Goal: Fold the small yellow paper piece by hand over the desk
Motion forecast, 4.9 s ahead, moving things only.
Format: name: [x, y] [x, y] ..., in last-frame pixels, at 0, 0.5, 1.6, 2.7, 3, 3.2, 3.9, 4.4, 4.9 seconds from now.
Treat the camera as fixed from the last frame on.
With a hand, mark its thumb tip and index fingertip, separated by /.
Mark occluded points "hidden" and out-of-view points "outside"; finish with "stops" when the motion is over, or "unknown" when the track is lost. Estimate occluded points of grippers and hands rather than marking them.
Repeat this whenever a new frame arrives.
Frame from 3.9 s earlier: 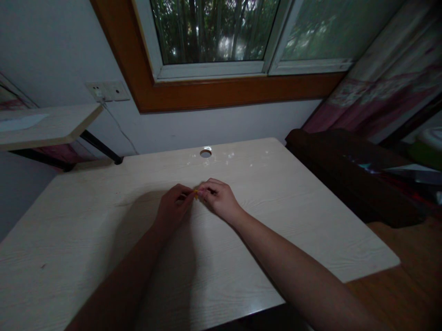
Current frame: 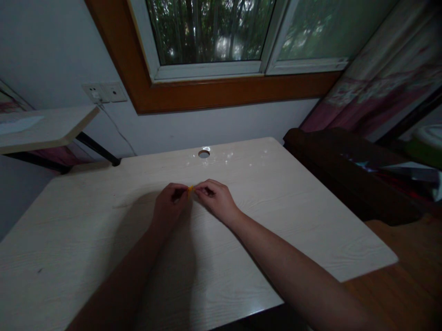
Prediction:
left hand: [187, 193]/[187, 189] [189, 194]/[190, 193] [188, 192]/[189, 188] [187, 191]/[186, 188] [188, 190]/[188, 190] [188, 191]/[189, 191] [194, 194]/[193, 196] stops

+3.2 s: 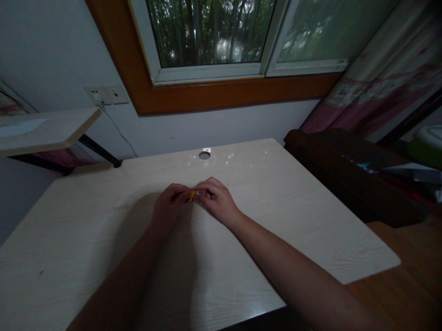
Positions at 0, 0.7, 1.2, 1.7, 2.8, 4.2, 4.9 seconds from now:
left hand: [189, 193]/[190, 193] [195, 196]/[194, 198] [194, 195]/[194, 198] [195, 197]/[195, 200] [194, 204]/[200, 200] [194, 202]/[191, 197] [191, 199]/[189, 198]

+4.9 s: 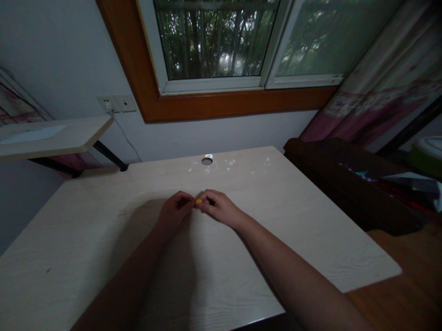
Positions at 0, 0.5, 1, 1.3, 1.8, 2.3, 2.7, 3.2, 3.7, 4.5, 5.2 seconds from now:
left hand: [194, 202]/[192, 201] [196, 203]/[194, 199] [194, 200]/[190, 192] [195, 200]/[190, 192] [195, 201]/[190, 192] [194, 202]/[189, 194] [193, 202]/[190, 198] [194, 199]/[191, 195] [194, 201]/[193, 205] [194, 201]/[194, 205] [190, 196]/[189, 201]
right hand: [198, 205]/[200, 206] [197, 207]/[200, 208] [197, 204]/[198, 205] [198, 203]/[197, 204] [198, 205]/[199, 205] [197, 205]/[197, 205] [198, 206]/[198, 208] [198, 201]/[198, 205] [198, 205]/[199, 207] [197, 203]/[198, 205] [200, 199]/[196, 190]

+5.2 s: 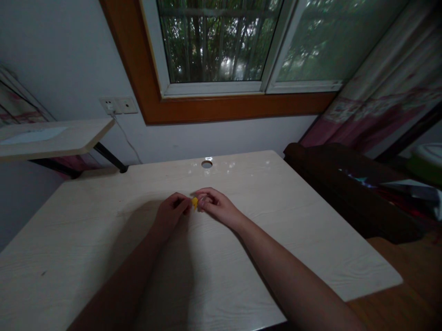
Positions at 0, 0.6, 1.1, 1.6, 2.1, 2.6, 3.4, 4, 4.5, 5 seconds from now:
left hand: [190, 200]/[189, 204] [193, 202]/[192, 202] [193, 205]/[196, 203] stops
right hand: [200, 204]/[195, 194] [199, 201]/[197, 201] [200, 199]/[199, 202] [202, 203]/[204, 195] [204, 207]/[199, 208] [204, 209]/[199, 206] [201, 205]/[198, 204] [201, 207]/[197, 205] [200, 209]/[198, 208] [199, 206]/[198, 204]

